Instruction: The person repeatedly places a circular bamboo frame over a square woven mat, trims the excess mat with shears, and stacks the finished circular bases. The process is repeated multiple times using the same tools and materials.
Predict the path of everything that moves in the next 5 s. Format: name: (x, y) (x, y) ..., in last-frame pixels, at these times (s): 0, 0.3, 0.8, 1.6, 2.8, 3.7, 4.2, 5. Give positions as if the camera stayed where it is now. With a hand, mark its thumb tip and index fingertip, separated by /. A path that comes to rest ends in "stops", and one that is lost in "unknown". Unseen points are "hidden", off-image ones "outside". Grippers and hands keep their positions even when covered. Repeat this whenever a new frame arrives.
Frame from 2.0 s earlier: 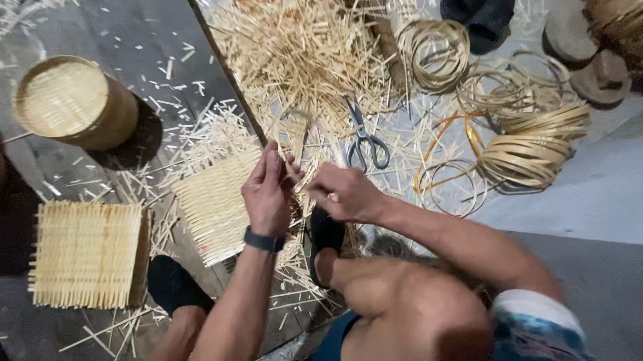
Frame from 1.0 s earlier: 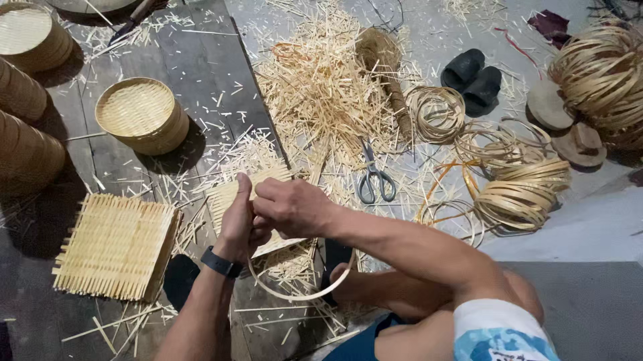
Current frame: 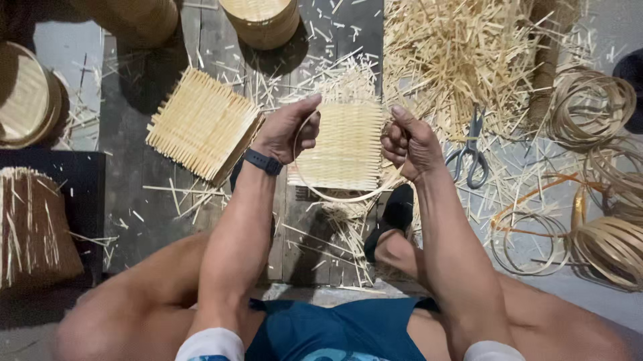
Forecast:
thin bamboo ring: (350, 152) (342, 156) (337, 152) (336, 151) (341, 160) (334, 170) (351, 163) (332, 170)
woven bamboo mat: (340, 145) (340, 145) (340, 145) (340, 145) (343, 139) (334, 150) (365, 157) (347, 154)
metal shears: (470, 150) (470, 150) (470, 150) (470, 150) (470, 150) (470, 150) (470, 150) (455, 197)
left hand: (317, 97)/(311, 114) (310, 89)/(296, 105) (301, 148)/(298, 136) (300, 151)/(296, 144) (335, 129)/(335, 123) (328, 134)/(324, 145) (337, 190)/(345, 161) (350, 192)/(338, 149)
right hand: (399, 108)/(402, 135) (392, 110)/(394, 133) (370, 148)/(373, 141) (370, 150)/(374, 147) (322, 200)/(324, 163) (350, 128)/(347, 135) (472, 175)/(474, 172) (441, 213)/(443, 214)

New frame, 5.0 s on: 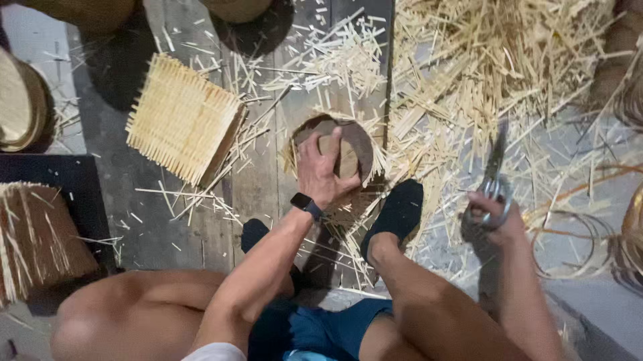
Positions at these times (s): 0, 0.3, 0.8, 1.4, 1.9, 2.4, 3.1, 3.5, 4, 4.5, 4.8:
thin bamboo ring: (332, 152) (337, 152) (340, 149) (345, 153) (345, 157) (341, 156) stops
metal shears: (494, 180) (436, 174) (409, 166) (402, 142) (387, 132) (389, 135) (382, 133) (377, 133) (382, 135) (379, 136) (385, 140)
round wooden mold with knob: (334, 152) (339, 152) (342, 149) (347, 153) (347, 158) (342, 156) stops
left hand: (354, 177)/(337, 128) (354, 179)/(339, 127) (360, 171)/(340, 129) (360, 180)/(358, 134) (344, 191)/(365, 145) (355, 171)/(324, 132) (356, 180)/(348, 133) (355, 177)/(340, 132) (345, 186)/(354, 140) (354, 175)/(345, 134) (359, 176)/(343, 130)
right hand: (474, 197)/(478, 196) (417, 187)/(414, 195) (402, 180)/(426, 181) (409, 154)/(428, 140) (403, 146)/(418, 132) (406, 153)/(415, 133) (415, 153)/(424, 135) (407, 149)/(413, 136) (413, 144)/(415, 136) (412, 145)/(412, 135) (416, 156)/(421, 137)

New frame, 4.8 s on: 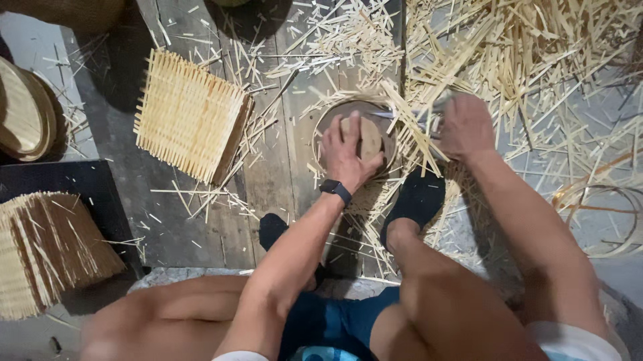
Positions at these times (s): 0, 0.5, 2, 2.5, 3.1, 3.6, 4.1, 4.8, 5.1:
thin bamboo ring: (357, 138) (361, 140) (364, 154) (362, 152) (360, 129) (361, 134) (342, 122) (349, 89) outside
woven bamboo mat: (357, 137) (361, 139) hidden hidden hidden (357, 132) (342, 122) (349, 89) outside
metal shears: (406, 116) (402, 111) (483, 74) stops
round wooden mold with knob: (358, 138) (364, 141) (365, 156) (362, 152) (360, 128) (379, 132) (488, 116) (502, 138) (504, 139)
left hand: (380, 159)/(359, 112) (378, 170)/(382, 122) (357, 107)/(352, 104) (325, 147)/(323, 144) (344, 163)/(346, 164) (340, 137)/(340, 120) (300, 96)/(303, 116) (338, 142)/(348, 125) (271, 24)/(282, 5)
right hand: (441, 131)/(447, 109) (443, 122)/(444, 107) (395, 151)/(406, 148) (399, 154)/(405, 156) (388, 156)/(391, 158) (357, 155)/(398, 106) (470, 127)/(520, 102) (482, 145)/(543, 123) (484, 145)/(547, 123)

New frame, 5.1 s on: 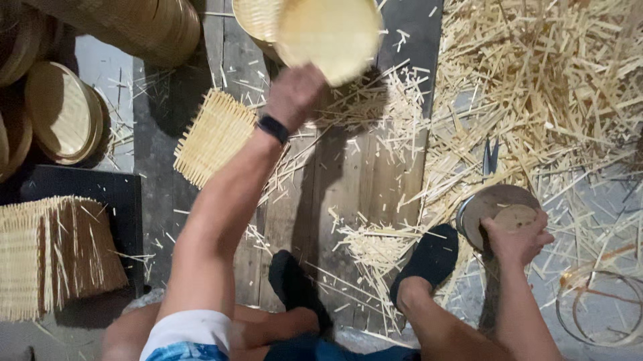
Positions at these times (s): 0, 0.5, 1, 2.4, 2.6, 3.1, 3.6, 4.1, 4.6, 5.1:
thin bamboo ring: (328, 34) outside outside hidden hidden hidden outside stops
woven bamboo mat: (328, 34) outside outside hidden hidden hidden outside stops
woven bamboo mat: (215, 136) (215, 136) (215, 136) (357, 176) (374, 186) (373, 181) (374, 169) stops
thin bamboo ring: (601, 308) (601, 308) (601, 308) (601, 308) (601, 308) (601, 308) (601, 308) (602, 280) (537, 290) outside
left hand: (307, 89)/(320, 75) (274, 47)/(279, 46) (266, 38)/(274, 12) (347, 216)/(367, 202) (368, 250)/(377, 222) (338, 188)/(331, 181) (309, 174)/(290, 160) (298, 155)/(280, 143) (519, 284)/(542, 260) (341, 273)/(378, 318)
right hand: (485, 222)/(544, 211) (486, 220)/(544, 209) (493, 214)/(548, 208) (436, 198)/(419, 200) (408, 199)/(411, 196) (407, 194)/(420, 191) (569, 294)/(597, 302) (564, 278)/(565, 277) (540, 337)/(551, 326) outside

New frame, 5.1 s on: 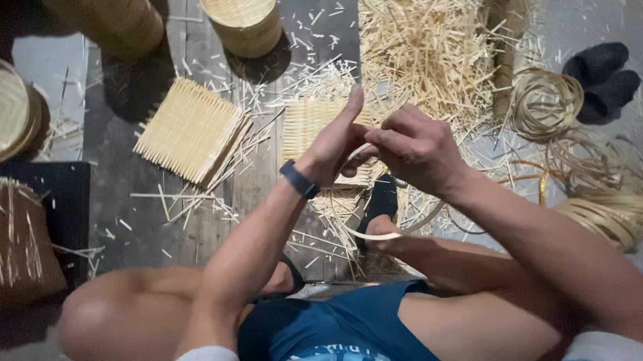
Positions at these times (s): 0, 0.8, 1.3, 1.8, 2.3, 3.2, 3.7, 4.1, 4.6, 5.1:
woven bamboo mat: (320, 138) (320, 138) (320, 138) (320, 138) (320, 138) (320, 138) (332, 139) (334, 132) (329, 137) (327, 145)
thin bamboo ring: (387, 191) (348, 142) (335, 123) (327, 134) (324, 145) (326, 148) (330, 152) (334, 146) (329, 145) (326, 152)
left hand: (354, 95)/(374, 139) (294, 95)/(302, 106) (281, 90)/(279, 107) (288, 123)/(286, 123) (291, 144)/(287, 139) (293, 147)/(288, 140) (314, 120)/(310, 112) (323, 110)/(322, 112) (323, 105)/(323, 110) (322, 114)/(314, 121)
right hand: (368, 147)/(371, 137) (408, 97)/(391, 115) (397, 102)/(382, 127) (362, 132)/(365, 130) (357, 140)/(358, 133) (360, 144)/(363, 142) (342, 157)/(354, 132) (311, 181)/(313, 149) (334, 108)/(332, 105) (338, 104)/(342, 119)

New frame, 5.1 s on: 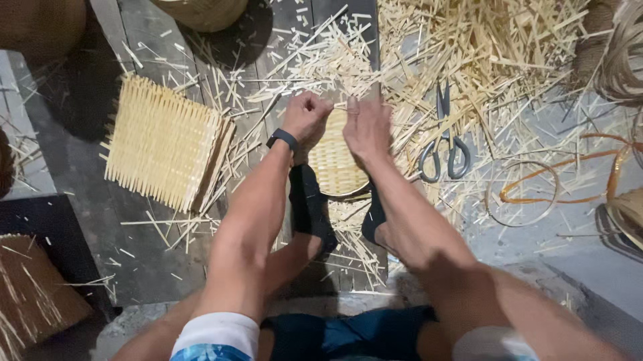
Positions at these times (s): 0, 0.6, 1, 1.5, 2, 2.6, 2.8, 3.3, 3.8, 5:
metal shears: (444, 136) (444, 136) (444, 136) (431, 149) (422, 184) (396, 174) (401, 173) (401, 162) (393, 161) (393, 156)
round wooden mold with knob: hidden hidden hidden (318, 170) (338, 169) (339, 169) (341, 169) (346, 172) (343, 172) (341, 177)
woven bamboo mat: (338, 150) (338, 164) (357, 157) (318, 169) (336, 169) (338, 169) (340, 169) (344, 170) (340, 169) (338, 175)
thin bamboo ring: (338, 152) (338, 164) (355, 154) (318, 170) (336, 169) (337, 169) (339, 169) (344, 172) (341, 172) (339, 177)
left hand: (329, 103)/(320, 111) (330, 109)/(319, 117) (343, 166)/(349, 153) (339, 183)/(298, 151) (359, 192)/(344, 144) (363, 182)/(320, 149) (364, 184)/(324, 148) (356, 195)/(340, 146) (366, 190)/(342, 148) (366, 196)/(332, 154)
right hand: (351, 96)/(357, 113) (350, 119)/(360, 123) (509, 156)/(517, 153) (430, 177)/(444, 163) (417, 200)/(431, 183) (403, 193)/(418, 178) (408, 184)/(418, 173) (410, 170)/(423, 159) (409, 174)/(418, 157) (413, 166)/(420, 151)

